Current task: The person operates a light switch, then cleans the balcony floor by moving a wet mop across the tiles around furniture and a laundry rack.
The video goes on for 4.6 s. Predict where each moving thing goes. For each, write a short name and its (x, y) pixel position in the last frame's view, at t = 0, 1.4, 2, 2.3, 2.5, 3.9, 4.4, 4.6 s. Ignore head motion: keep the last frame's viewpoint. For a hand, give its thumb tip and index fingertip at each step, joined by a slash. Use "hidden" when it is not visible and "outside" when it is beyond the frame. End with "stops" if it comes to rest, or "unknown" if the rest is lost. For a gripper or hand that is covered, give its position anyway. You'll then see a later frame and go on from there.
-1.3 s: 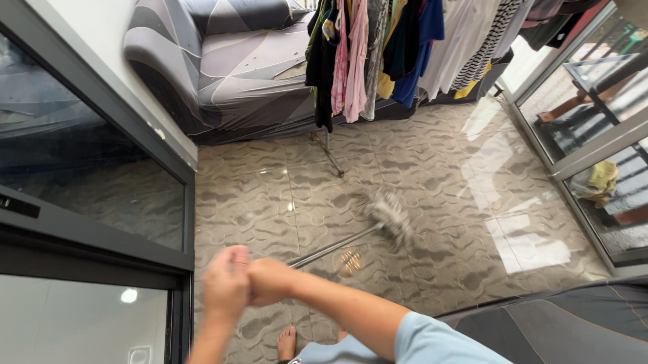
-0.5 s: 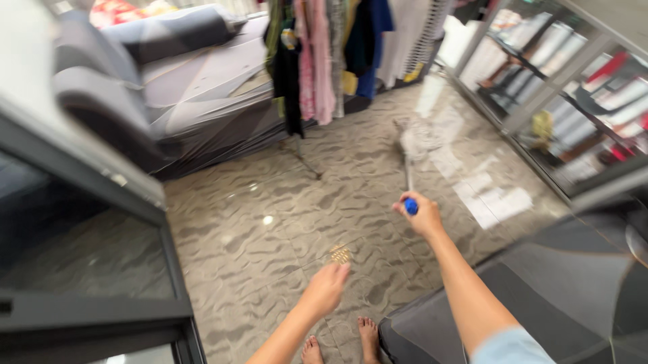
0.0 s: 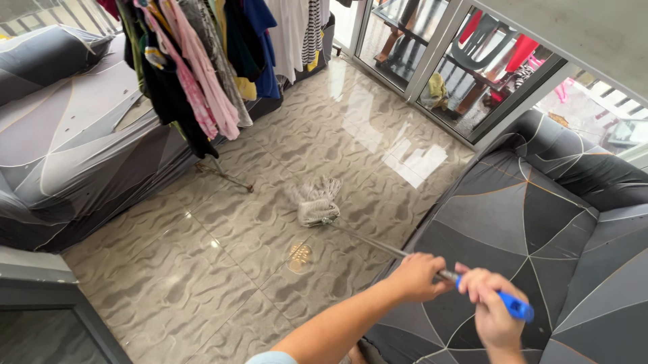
string mop with metal pole and blue grip: (375, 244) (374, 175) (330, 157) (314, 162) (350, 176) (215, 264) (171, 283) (216, 283)
left hand: (449, 287)/(440, 273) (420, 209)/(407, 198) (352, 247)/(338, 241) (363, 232)/(348, 221) (394, 214)/(380, 194) (262, 298)/(252, 291) (243, 307)/(225, 292) (304, 279)/(294, 267)
right hand: (472, 288)/(469, 298) (450, 174)/(440, 175) (372, 158)/(369, 160) (359, 182)/(363, 184) (414, 195)/(414, 191) (272, 246)/(270, 250) (239, 305)/(240, 299) (320, 275)/(314, 275)

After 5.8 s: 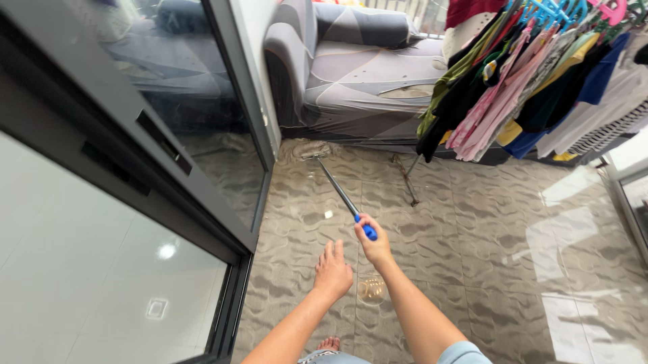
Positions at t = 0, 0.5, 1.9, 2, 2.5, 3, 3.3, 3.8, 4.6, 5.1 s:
string mop with metal pole and blue grip: (336, 186) (423, 277) (301, 290) (295, 278) (263, 207) (278, 159) (293, 178) (289, 210) (295, 179) (259, 207)
left hand: (349, 268)/(338, 240) (512, 327)/(509, 312) (333, 330)/(335, 313) (326, 317)/(331, 304) (286, 255)/(280, 246) (269, 262)/(264, 246) (320, 224)/(314, 197) (340, 249)/(334, 245) (288, 248)/(285, 224) (305, 246)/(309, 237)
right hand: (357, 225)/(359, 228) (562, 338)/(549, 335) outside/(325, 363) (303, 347)/(317, 346) (241, 269)/(248, 272) (290, 189)/(295, 189) (315, 201)/(320, 204) (305, 239)/(316, 251) (296, 227)/(303, 229) (250, 242)/(266, 242)

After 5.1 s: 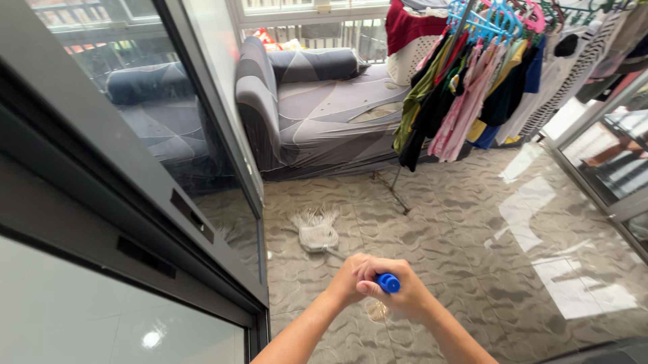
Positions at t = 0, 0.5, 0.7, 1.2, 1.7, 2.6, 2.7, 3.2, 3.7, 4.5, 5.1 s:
string mop with metal pole and blue grip: (337, 255) (331, 239) (333, 211) (360, 235) (367, 253) (367, 211) (371, 214) (438, 236) (541, 296) (485, 321) (543, 273)
left hand: (383, 281)/(383, 271) (359, 276)/(357, 265) (338, 277)/(332, 255) (354, 272)/(348, 248) (315, 219)/(306, 195) (321, 231)/(309, 205) (327, 232)/(314, 206) (385, 230)/(371, 204) (415, 245)/(402, 223) (393, 246)/(377, 225) (383, 235)/(367, 211)
right hand: (358, 289)/(370, 286) (343, 271)/(352, 277) (340, 234)/(344, 237) (395, 278)/(404, 274) (404, 261)/(408, 276) (395, 210)/(394, 215) (401, 212)/(400, 218) (497, 223)/(494, 228) outside (559, 244)/(563, 254) outside

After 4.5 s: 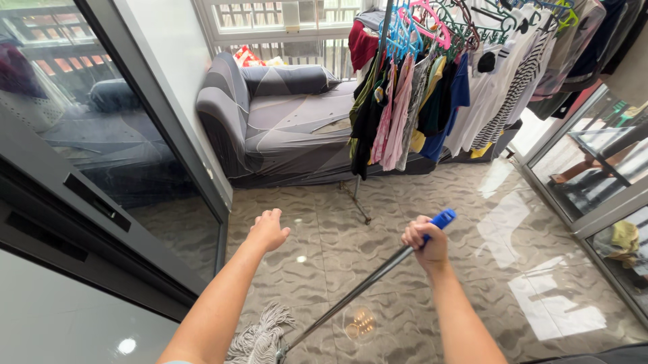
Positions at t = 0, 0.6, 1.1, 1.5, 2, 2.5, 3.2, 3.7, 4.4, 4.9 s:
string mop with metal pole and blue grip: (349, 297) (428, 258) (551, 255) (533, 276) (434, 256) (276, 258) (382, 263) (551, 263) (361, 270) (289, 279)
left hand: (288, 231)/(278, 212) (276, 219)/(265, 198) (318, 227)/(312, 205) (329, 234)/(326, 214) (296, 245)/(294, 230) (187, 184)/(195, 189) (306, 216)/(310, 221) (297, 257)/(292, 264) (245, 213)/(243, 222) (189, 190)/(191, 203)
right hand: (420, 226)/(425, 236) (576, 187)/(583, 195) outside (560, 252)/(569, 261) (359, 236)/(373, 240) (173, 218)/(181, 217) (297, 248)/(301, 244) (504, 280)/(517, 278) (251, 245)/(265, 245) (162, 246)/(171, 243)

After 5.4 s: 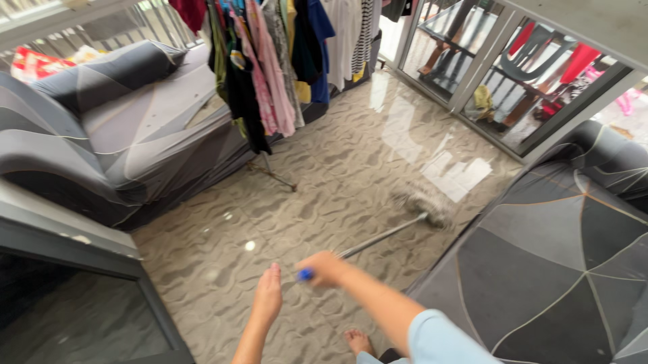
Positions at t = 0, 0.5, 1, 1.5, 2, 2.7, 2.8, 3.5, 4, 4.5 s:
string mop with metal pole and blue grip: (383, 236) (488, 178) (357, 259) (252, 332) (334, 288) (476, 188) (465, 192) (232, 322) (259, 294) (377, 171)
left hand: (274, 267)/(280, 276) (251, 285)/(255, 291) (186, 291)/(198, 297) (12, 324)/(53, 317) (199, 299)/(217, 302) (289, 307)/(293, 313) (280, 311)/(284, 320) outside/(16, 343) (82, 344)/(96, 349) (255, 296)/(254, 293)
right hand: (308, 282)/(303, 273) (452, 206)/(464, 202) (242, 303)/(259, 291) outside (210, 356)/(216, 345) (424, 213)/(434, 206) (400, 206)/(412, 202) outside outside (347, 209)/(339, 198)

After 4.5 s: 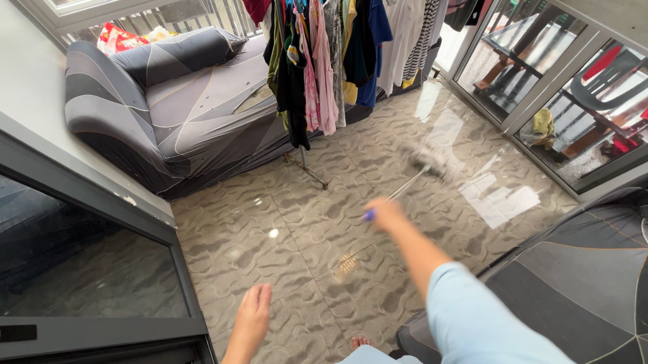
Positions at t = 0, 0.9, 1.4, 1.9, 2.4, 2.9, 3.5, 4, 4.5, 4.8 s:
string mop with metal pole and blue grip: (407, 185) (306, 261) (323, 261) (448, 169) (425, 165) (309, 263) (345, 208) (442, 101) (407, 121) (368, 162)
left hand: (266, 289)/(266, 286) (167, 259)/(175, 256) (220, 252)/(231, 257) (284, 263)/(282, 268) (266, 285)/(264, 291) (167, 275)/(165, 273) (261, 225)/(257, 234) (323, 197)/(317, 201) (308, 178)/(303, 186) (279, 153)/(278, 159)
right hand: (370, 218)/(363, 206) (204, 301)/(213, 284) (227, 309)/(229, 299) (405, 200)/(398, 185) (361, 169)/(371, 167) (190, 337)/(187, 324) (270, 276)/(271, 269) (428, 136)/(427, 136) (351, 165)/(351, 163) (282, 201)/(284, 197)

